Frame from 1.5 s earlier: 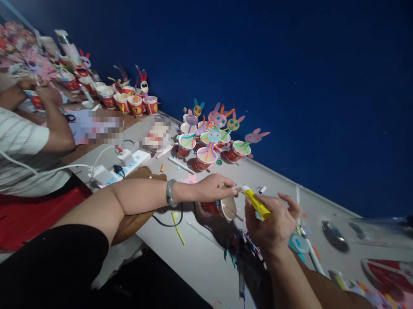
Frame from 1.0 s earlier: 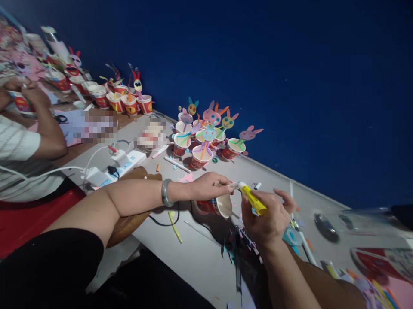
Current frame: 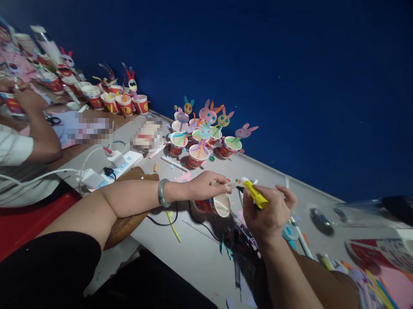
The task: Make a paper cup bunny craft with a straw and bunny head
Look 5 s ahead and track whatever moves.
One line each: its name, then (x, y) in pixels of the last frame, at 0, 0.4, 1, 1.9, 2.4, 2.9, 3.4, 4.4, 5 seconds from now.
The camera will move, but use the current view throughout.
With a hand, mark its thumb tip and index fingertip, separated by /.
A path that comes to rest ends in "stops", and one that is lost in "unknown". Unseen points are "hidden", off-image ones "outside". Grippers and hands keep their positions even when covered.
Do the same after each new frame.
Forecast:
yellow glue tube: (255, 194) (250, 196) (288, 191) (244, 200) (227, 204) stops
red paper cup with white straw: (214, 204) (214, 204) (215, 197) (213, 186) (214, 188) (214, 190) (214, 188) (216, 179) (216, 181)
left hand: (233, 190)/(228, 195) (231, 190)/(228, 195) (234, 183)/(226, 189) (229, 169)/(225, 173) (230, 172)/(226, 175) (230, 173)/(226, 177) (229, 170)/(226, 175) (224, 158)/(222, 164) (225, 159)/(224, 165)
right hand: (244, 191)/(252, 190) (241, 192)/(247, 190) (273, 185)/(282, 182) (227, 202)/(219, 192) (350, 260)/(374, 253) (304, 285)/(305, 281) (259, 274)/(258, 266) (260, 267)/(264, 264) (261, 240)/(270, 239)

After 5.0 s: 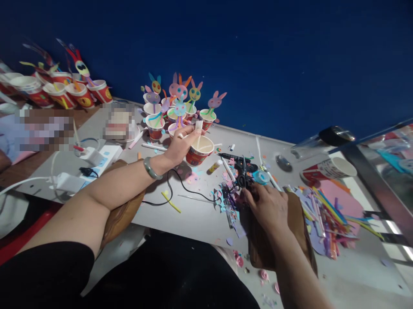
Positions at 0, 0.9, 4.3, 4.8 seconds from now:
black hot glue gun: (243, 167) (243, 167) hidden (247, 147)
black-handled scissors: (244, 181) (279, 186) (280, 183) (280, 183)
left hand: (204, 128)/(203, 135) (205, 129)/(204, 135) (209, 136)/(209, 144) (208, 135)/(208, 142)
right hand: (245, 189)/(251, 187) (280, 186)/(287, 195) unknown

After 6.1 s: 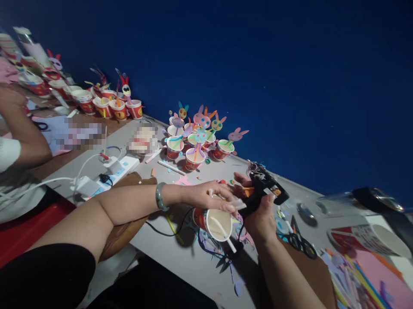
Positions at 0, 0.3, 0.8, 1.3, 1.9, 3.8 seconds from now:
black hot glue gun: (265, 186) (254, 184) (236, 181) stops
left hand: (238, 212)/(236, 218) (238, 224)/(233, 229) (236, 220)/(231, 221) (237, 221)/(232, 219) (234, 219)/(233, 218) unknown

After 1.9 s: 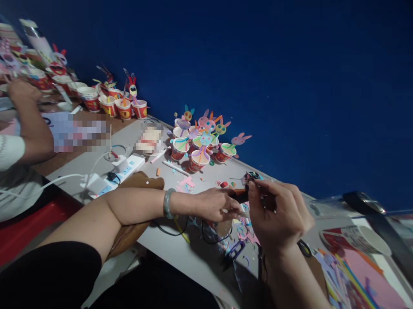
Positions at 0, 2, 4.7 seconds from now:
red paper cup with white straw: (219, 226) hidden (224, 216)
right hand: (251, 185)/(253, 180) (244, 188)/(248, 187) (313, 285)/(318, 286)

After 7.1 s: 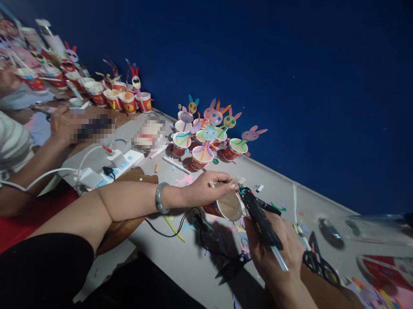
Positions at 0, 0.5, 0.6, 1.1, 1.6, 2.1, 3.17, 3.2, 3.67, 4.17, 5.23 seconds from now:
red paper cup with white straw: (224, 206) (224, 205) (224, 205) (224, 206) (224, 206) (223, 207) (223, 205) (223, 205) (223, 205) (222, 207) (220, 195)
black hot glue gun: (261, 220) (258, 220) (258, 220) (258, 220) (258, 221) (256, 220) (253, 219) (255, 219) (251, 219) (257, 220) (335, 238)
left hand: (239, 186)/(229, 194) (240, 186)/(229, 194) (239, 186)/(229, 195) (239, 187)/(230, 195) (239, 187)/(230, 195) (241, 187)/(228, 195) (238, 186)/(228, 194) (238, 186)/(228, 194) (238, 187)/(228, 194) (238, 186)/(229, 194) (236, 176)/(233, 182)
right hand: (247, 218)/(252, 216) (247, 218)/(252, 216) (247, 218)/(252, 216) (246, 218)/(252, 217) (246, 218)/(253, 217) (246, 217)/(254, 217) (249, 222)/(252, 216) (250, 222)/(252, 217) (250, 223)/(250, 216) (251, 223)/(253, 215) (301, 224)/(299, 227)

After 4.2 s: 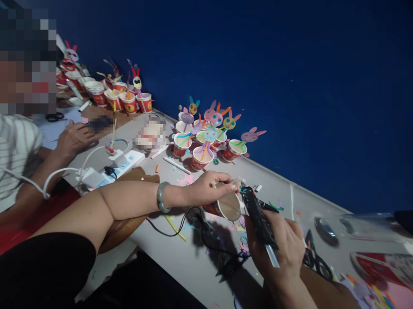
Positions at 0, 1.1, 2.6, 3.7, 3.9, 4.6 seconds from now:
red paper cup with white straw: (223, 206) (221, 194) (220, 187) stops
black hot glue gun: (259, 218) (334, 240) (241, 235) stops
pink paper bunny head with teal ears: hidden hidden (210, 209) (209, 209) (209, 209) (228, 225)
left hand: (239, 186)/(230, 194) (237, 176)/(234, 182) (231, 166)/(231, 173) stops
right hand: (251, 222)/(253, 214) (299, 222)/(296, 226) (216, 209)/(221, 209) (214, 210)/(218, 210) (214, 211)/(217, 211) (232, 221)/(234, 214)

